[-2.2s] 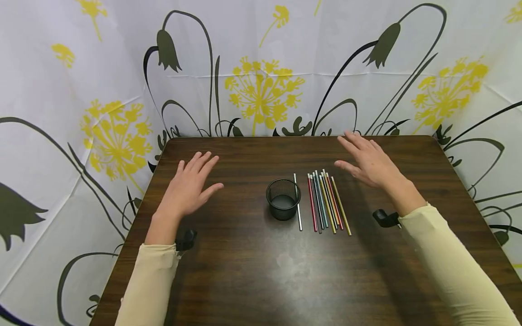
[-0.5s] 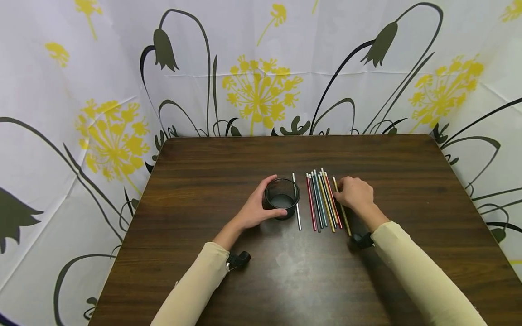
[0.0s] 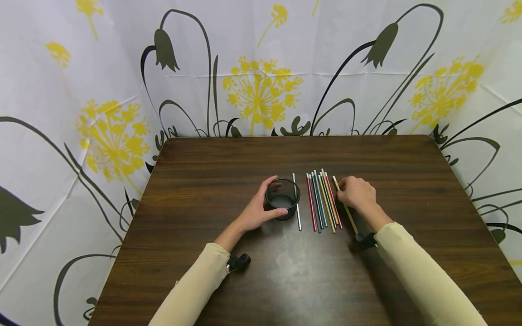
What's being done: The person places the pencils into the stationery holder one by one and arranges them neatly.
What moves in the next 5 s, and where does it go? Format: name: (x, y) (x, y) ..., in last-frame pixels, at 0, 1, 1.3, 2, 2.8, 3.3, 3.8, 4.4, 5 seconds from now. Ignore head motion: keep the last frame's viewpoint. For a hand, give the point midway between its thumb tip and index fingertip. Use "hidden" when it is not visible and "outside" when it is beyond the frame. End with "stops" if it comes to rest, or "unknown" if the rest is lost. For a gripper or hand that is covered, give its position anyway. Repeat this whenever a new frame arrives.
yellow pencil: (345, 205) (305, 170) (293, 181) (285, 191) (283, 184) stops
right hand: (329, 188) (296, 162) (283, 177) (275, 189) (273, 178) (273, 175) (272, 174) (301, 170) (320, 189)

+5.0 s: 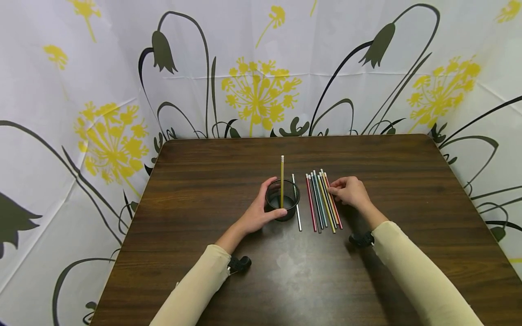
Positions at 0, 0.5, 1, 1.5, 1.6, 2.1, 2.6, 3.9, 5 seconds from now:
red pencil: (334, 201) (336, 203) (339, 204) (342, 186) (338, 180) (311, 165) (294, 181) (287, 184) (286, 182)
right hand: (319, 189) (322, 190) (325, 190) (328, 172) (325, 167) (302, 157) (283, 179) (277, 181) (275, 177)

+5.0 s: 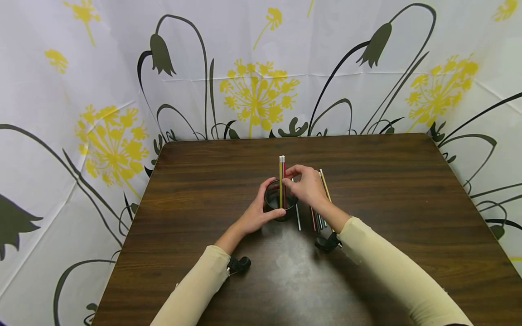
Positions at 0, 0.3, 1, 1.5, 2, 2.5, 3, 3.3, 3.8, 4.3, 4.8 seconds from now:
yellow pencil: (329, 196) (329, 196) (329, 196) (329, 196) (332, 199) (335, 197) (317, 168) (298, 170) (280, 189) stops
right hand: (274, 178) (273, 177) (311, 175) (315, 186) (319, 186) (321, 184) (308, 155) (290, 161) (269, 187) (269, 191) (268, 187)

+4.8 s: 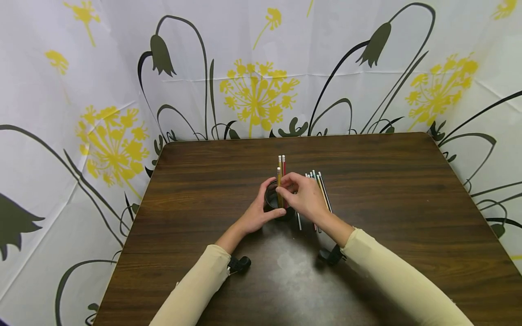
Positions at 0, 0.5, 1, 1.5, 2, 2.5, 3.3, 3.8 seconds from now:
right hand: (268, 187) (268, 180) (267, 178) (268, 177) (269, 178) (299, 168) (315, 190) (320, 192)

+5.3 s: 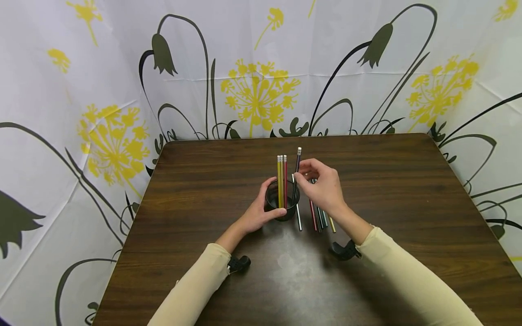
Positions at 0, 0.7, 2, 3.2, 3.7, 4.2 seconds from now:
dark navy pencil: (296, 176) (290, 189) (289, 183) stops
right hand: (286, 171) (281, 188) (278, 179) (292, 173) (314, 189) (316, 193)

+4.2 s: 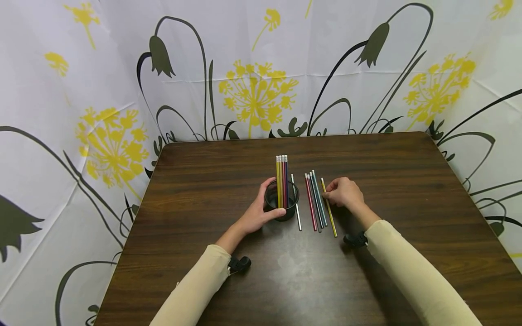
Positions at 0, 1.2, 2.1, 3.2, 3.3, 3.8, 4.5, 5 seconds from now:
yellow pencil: (329, 207) (323, 173) (278, 189) (277, 186) stops
right hand: (315, 193) (312, 158) (267, 186) (265, 182) (266, 180) (266, 177) (267, 177) (270, 175)

